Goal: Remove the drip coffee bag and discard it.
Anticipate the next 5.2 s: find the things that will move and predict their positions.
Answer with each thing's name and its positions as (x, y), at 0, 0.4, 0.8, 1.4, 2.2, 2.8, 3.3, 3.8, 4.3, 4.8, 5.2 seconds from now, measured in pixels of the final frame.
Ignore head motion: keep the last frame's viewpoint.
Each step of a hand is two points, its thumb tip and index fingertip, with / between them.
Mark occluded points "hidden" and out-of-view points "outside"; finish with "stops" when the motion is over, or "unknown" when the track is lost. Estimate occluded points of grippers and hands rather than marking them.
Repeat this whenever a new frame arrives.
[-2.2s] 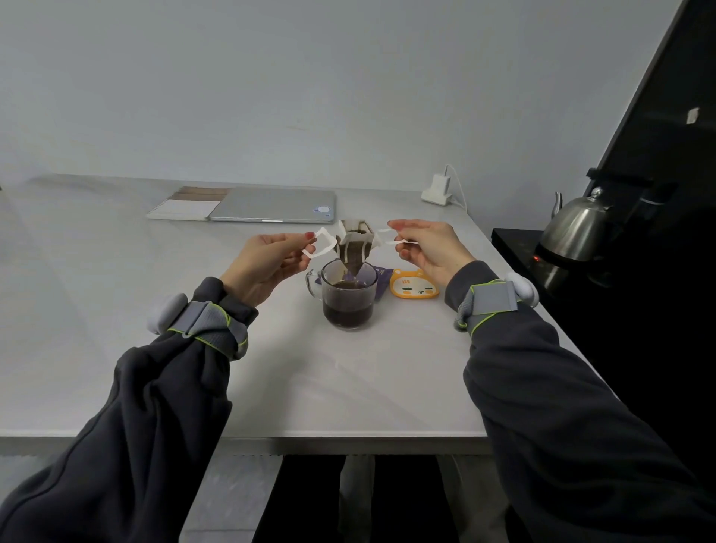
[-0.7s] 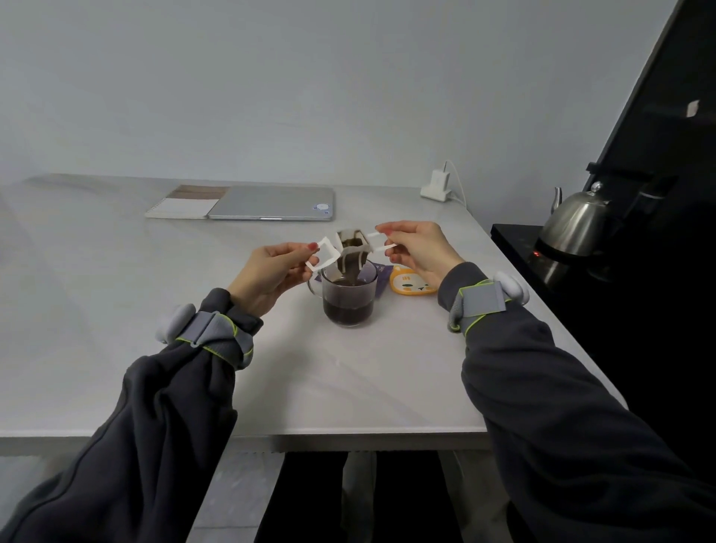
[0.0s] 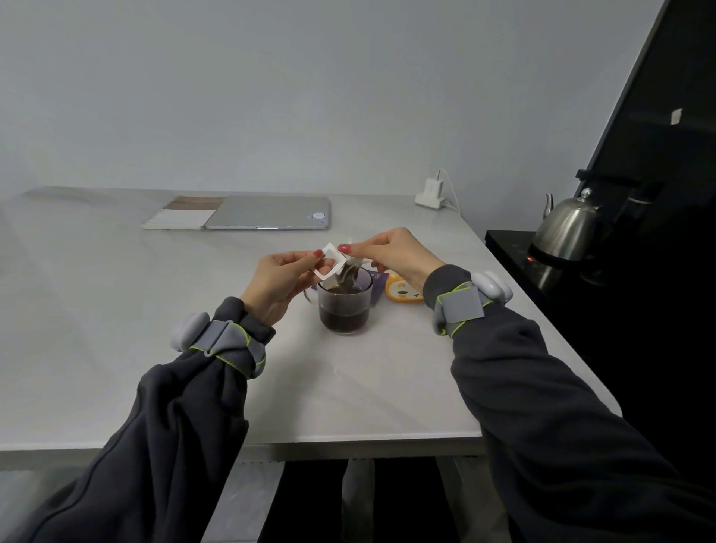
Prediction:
drip coffee filter bag: (345, 270) (344, 267) (346, 262) (345, 259) (344, 260) (344, 267) (345, 265) (348, 263) (347, 268) (347, 255) (348, 251)
left hand: (319, 253)/(326, 259) (321, 254)/(328, 261) (323, 252)/(330, 261) (324, 247)/(330, 251) (337, 249)/(338, 253) (343, 250)/(340, 254) (341, 253)/(341, 256) (342, 258)/(336, 247) (343, 253)/(334, 259) (311, 259)/(312, 256) (309, 266)/(317, 273)
right hand: (340, 246)/(352, 256) (346, 241)/(347, 246) (372, 244)/(356, 233) (368, 251)/(351, 240) (353, 250)/(344, 243) (350, 255)/(348, 256) (345, 246)/(346, 251) (347, 248)/(345, 251) (343, 250)/(349, 257) (352, 241)/(349, 238) (355, 235)/(353, 231)

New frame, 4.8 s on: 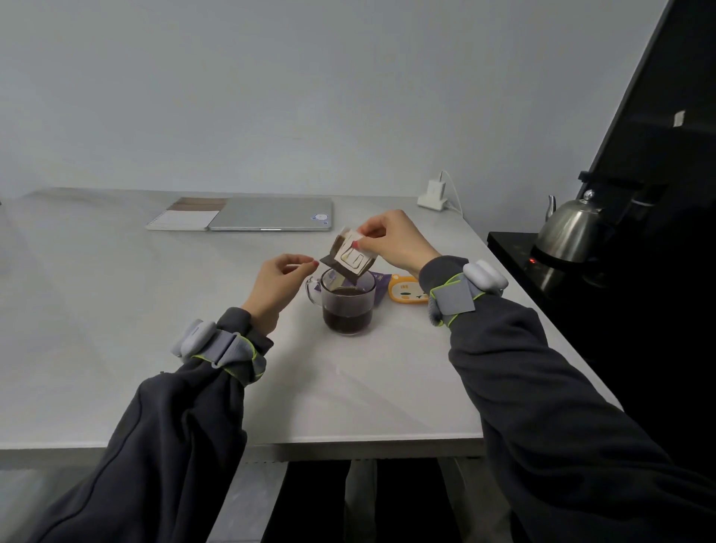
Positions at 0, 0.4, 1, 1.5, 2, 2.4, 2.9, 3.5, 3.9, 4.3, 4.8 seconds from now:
drip coffee filter bag: (350, 256) (352, 252) (366, 263) (360, 261) (361, 265) (359, 264) (359, 258) (350, 236) (352, 241) (350, 245) (358, 252)
purple coffee packet: (380, 286) (380, 286) (380, 286) (380, 286) (380, 286) (384, 290) (336, 236) (343, 211) (340, 220) (339, 223) (347, 230)
small white paper strip: hidden hidden hidden hidden hidden hidden hidden (305, 314) (305, 314) (307, 302) (301, 252)
left hand: (315, 260)/(315, 257) (313, 267)/(321, 274) (317, 273)/(318, 296) (317, 273)/(320, 295) (335, 270)/(336, 260) (344, 276)/(342, 275) (327, 255)/(325, 249) (325, 231)/(331, 234) (305, 297)/(306, 284) (305, 303)/(294, 308) (294, 258)/(294, 265)
right hand: (356, 242)/(353, 239) (359, 236)/(357, 233) (370, 246)/(365, 242) (364, 246)/(361, 240) (364, 247)/(359, 243) (359, 251)/(355, 246) (360, 248)/(357, 244) (358, 225)/(355, 221) (358, 229)/(355, 224) (355, 233)/(352, 225) (362, 244)/(362, 235)

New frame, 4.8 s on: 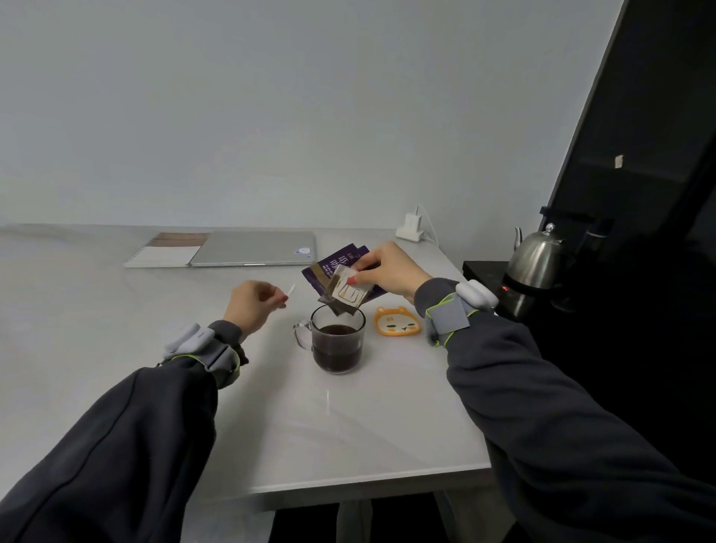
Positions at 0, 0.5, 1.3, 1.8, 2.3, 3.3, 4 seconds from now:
drip coffee filter bag: (347, 290) (345, 271) (347, 276) (352, 283) (354, 270) (442, 275) (650, 415)
purple coffee packet: (337, 271) (339, 252) (352, 278) (356, 286) (352, 275) (436, 285) (632, 418)
small white paper strip: (291, 291) (300, 255) (350, 256) hidden hidden hidden hidden
left hand: (283, 297)/(283, 304) (293, 268)/(295, 265) (342, 270)/(344, 270) (352, 271)/(351, 275) (309, 260)/(311, 267) (364, 295)/(374, 293) (556, 347)/(563, 349)
right hand: (350, 283)/(349, 273) (351, 260)/(350, 252) (353, 259)/(352, 255) (349, 260)/(352, 265) (365, 261)/(367, 257) (462, 277)/(467, 271) (673, 423)/(678, 423)

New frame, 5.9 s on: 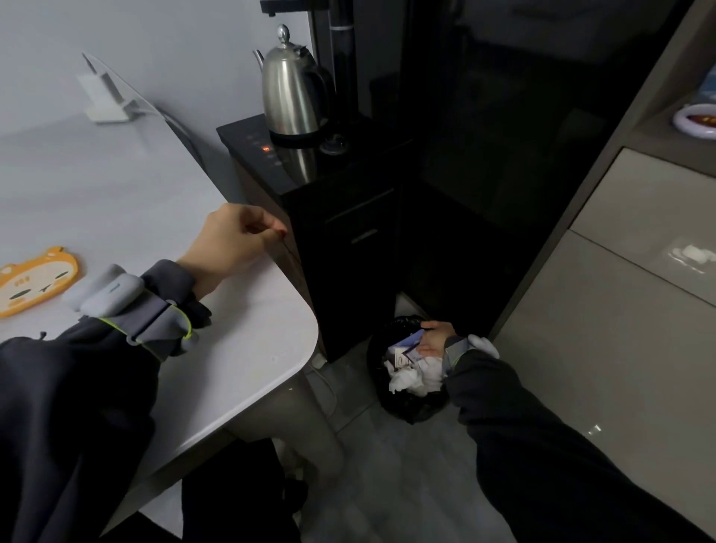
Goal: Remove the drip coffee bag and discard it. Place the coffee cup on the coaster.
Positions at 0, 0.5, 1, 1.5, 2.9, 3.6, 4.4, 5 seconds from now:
purple coffee packet: (418, 352) (434, 375) (434, 375) (434, 375) hidden hidden hidden hidden
glass coffee cup: outside outside outside outside outside outside (1, 261) (3, 258)
orange cat-face coaster: (34, 282) (34, 282) (34, 282) (34, 282) outside (6, 308) stops
left hand: (279, 228)/(286, 229) (267, 244)/(276, 246) (203, 271)/(212, 271) outside outside outside outside outside
right hand: (409, 335)/(409, 350) (431, 337)/(425, 339) (367, 262)/(362, 265) (63, 203)/(39, 206) outside/(12, 241) (53, 256)/(33, 234) outside outside

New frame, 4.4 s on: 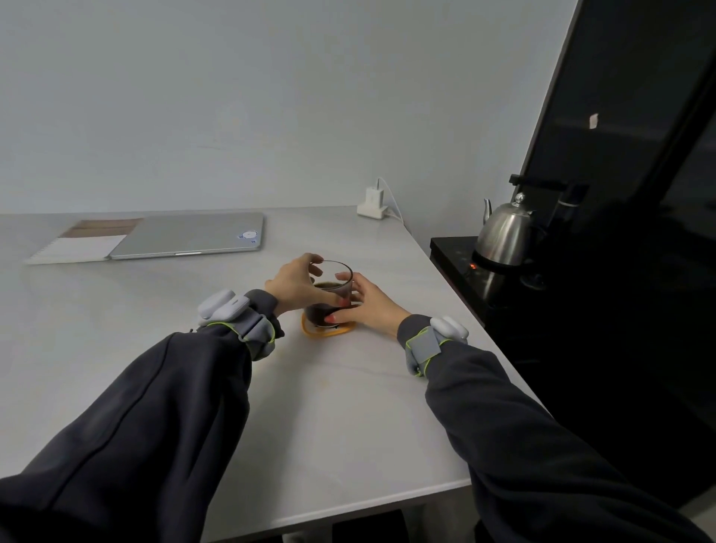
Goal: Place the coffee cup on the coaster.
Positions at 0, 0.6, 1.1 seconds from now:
left hand: (351, 300)/(326, 263) (316, 297)/(291, 274) (311, 312)/(282, 288)
right hand: (331, 321)/(335, 281) (322, 315)/(338, 271) (323, 320)/(349, 272)

